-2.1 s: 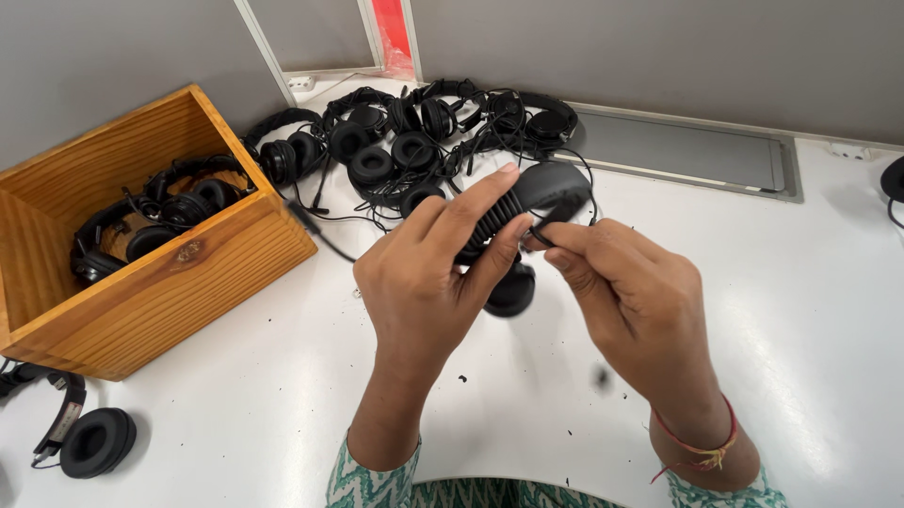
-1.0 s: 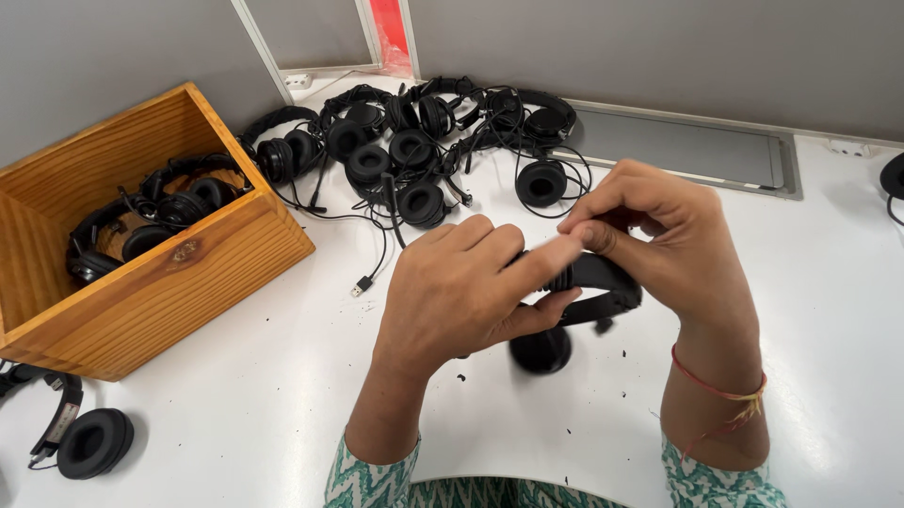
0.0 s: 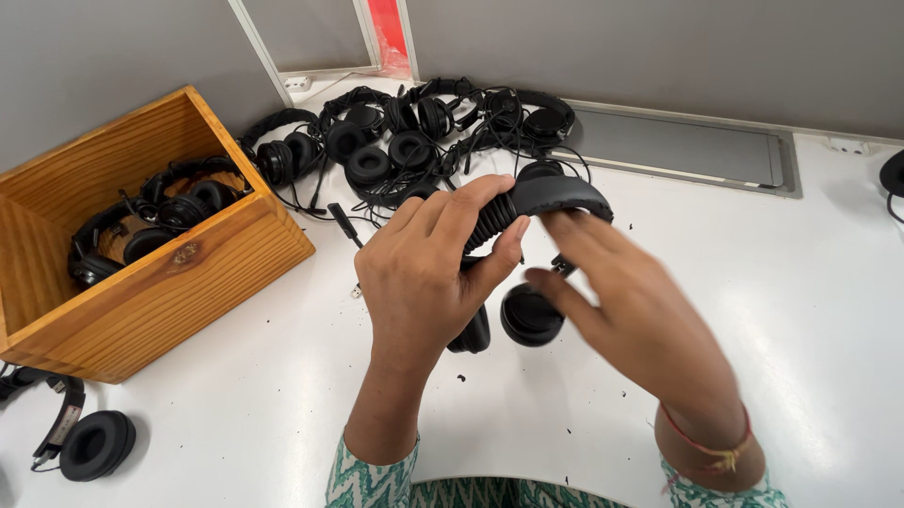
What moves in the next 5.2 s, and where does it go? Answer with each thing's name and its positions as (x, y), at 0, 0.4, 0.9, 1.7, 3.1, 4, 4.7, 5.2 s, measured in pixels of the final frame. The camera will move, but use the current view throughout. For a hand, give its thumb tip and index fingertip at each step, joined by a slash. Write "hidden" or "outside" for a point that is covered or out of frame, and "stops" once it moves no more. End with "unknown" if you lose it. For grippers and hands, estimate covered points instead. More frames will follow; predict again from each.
black headset with neatly coiled cable: (497, 219) (485, 211) (522, 233) (530, 260) (493, 215) (519, 225) (539, 270) (509, 236)
left hand: (525, 214)/(502, 179) (507, 201)/(483, 165) (551, 249)/(528, 194) (561, 276)/(568, 240) (511, 210)/(483, 184) (546, 246)/(519, 185) (556, 267)/(546, 235) (525, 237)/(506, 202)
right hand: (534, 278)/(540, 217) (523, 261)/(517, 237) (578, 235)/(568, 233) (573, 233)/(578, 221) (514, 305)/(531, 219) (587, 244)/(578, 235) (573, 220)/(562, 207) (598, 270)/(594, 240)

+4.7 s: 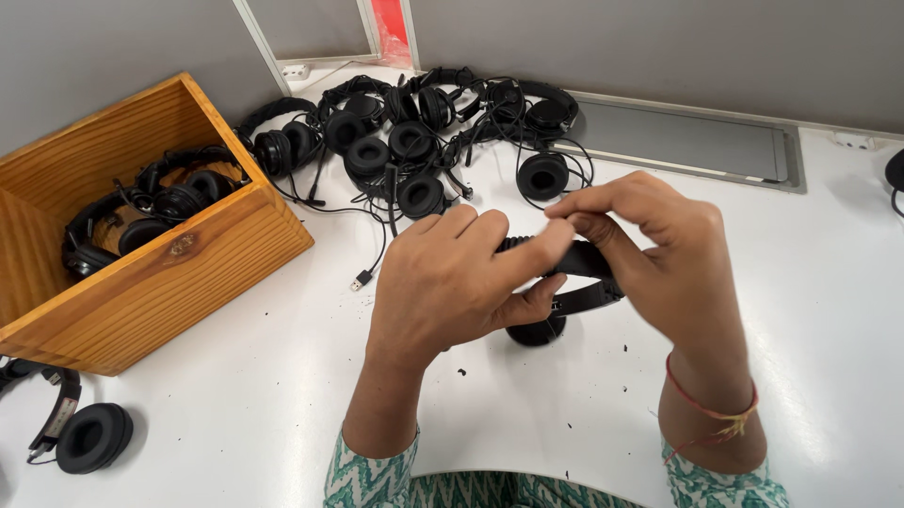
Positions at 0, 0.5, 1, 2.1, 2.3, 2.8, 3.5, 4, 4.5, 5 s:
black headset with neatly coiled cable: (544, 265) (517, 231) (497, 211) (528, 238) (526, 249) (535, 249) (513, 222) (470, 222) (427, 208) (389, 230)
left hand: (561, 262)/(551, 230) (530, 232)/(511, 197) (509, 204)/(486, 182) (548, 249)/(519, 204) (553, 260)/(520, 220) (551, 253)/(526, 216) (527, 232)/(514, 192) (516, 223)/(468, 164) (393, 203)/(372, 160) (437, 331)/(401, 238)
right hand: (578, 215)/(567, 202) (604, 265)/(599, 235) (508, 277)/(522, 222) (584, 211)/(584, 202) (576, 213)/(577, 209) (577, 199)/(578, 185) (544, 255)/(538, 179) (531, 216)/(509, 182) (538, 193)/(525, 162) (506, 209)/(493, 179)

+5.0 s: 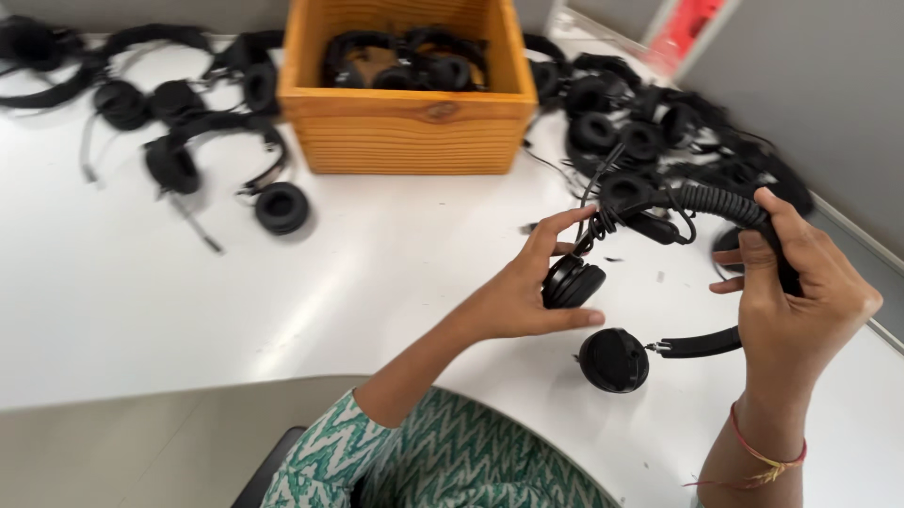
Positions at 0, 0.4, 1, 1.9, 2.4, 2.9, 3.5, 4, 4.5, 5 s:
black headset with neatly coiled cable: (692, 205) (455, 182) (279, 210) (257, 233) (512, 260) stops
black headset with tangled cable: (699, 167) (699, 167) (699, 167) (699, 167) (699, 167) (699, 167) (668, 112) (724, 112) outside outside
left hand: (596, 316)/(583, 211) (470, 278)/(444, 199) (345, 271)/(317, 231) (289, 259)/(268, 248) (420, 211)/(416, 198) (584, 194)/(589, 184) (594, 205)/(587, 190) (606, 192)/(599, 188) (630, 187)/(642, 199) (711, 222)/(750, 221)
right hand: (749, 221)/(757, 186) (578, 180)/(595, 161) (398, 195)/(409, 188) (379, 206)/(372, 197) (522, 195)/(518, 186) (690, 162)/(711, 146) (669, 185)/(694, 154) (715, 181)/(728, 149) outside outside

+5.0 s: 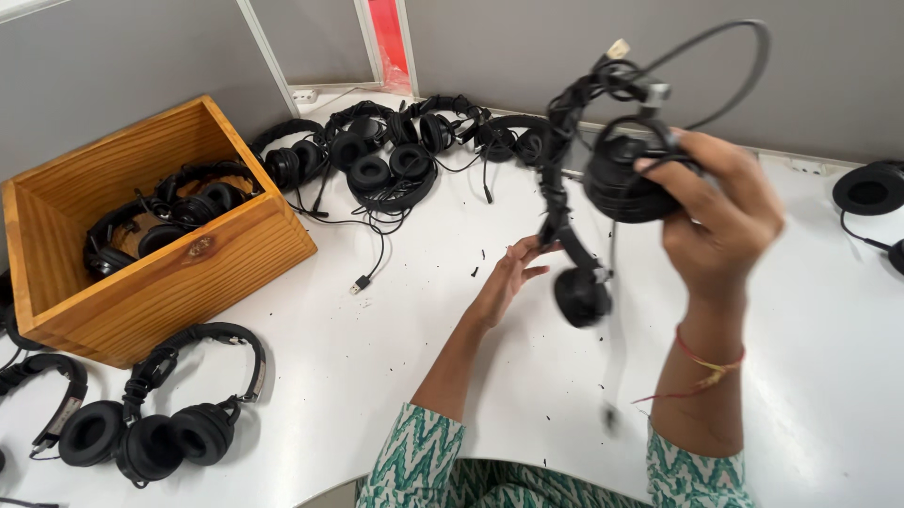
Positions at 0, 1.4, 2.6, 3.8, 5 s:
black headset with tangled cable: (586, 155) (507, 163) (525, 199) (529, 187) (532, 206)
left hand: (512, 251)/(552, 235) (429, 219)/(439, 196) (434, 223)/(452, 246) (444, 225)/(464, 226) (446, 227)/(464, 218)
right hand: (675, 174)/(652, 163) (614, 171)/(605, 155) (590, 236)/(565, 190) (575, 180)/(586, 178) (575, 229)/(573, 216)

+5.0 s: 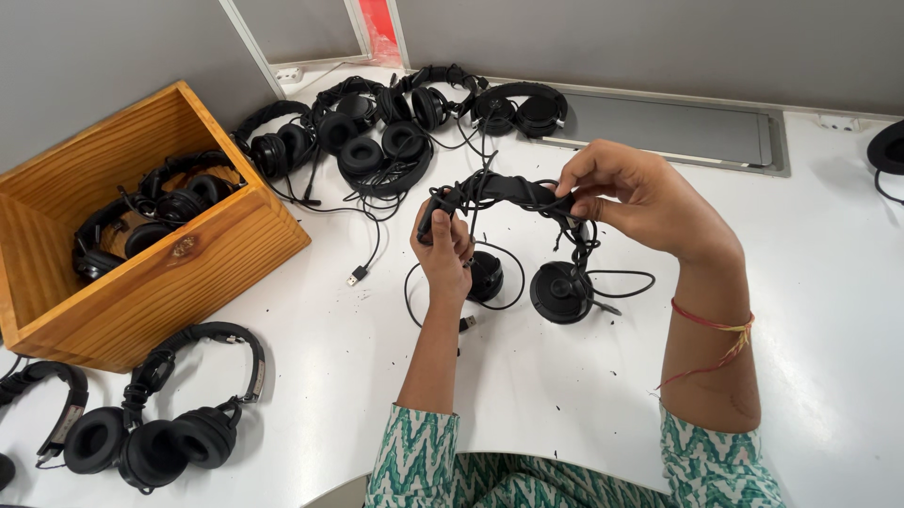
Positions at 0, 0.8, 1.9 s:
right hand: (572, 207)/(569, 193) (574, 201)/(567, 172) (590, 148)/(594, 141)

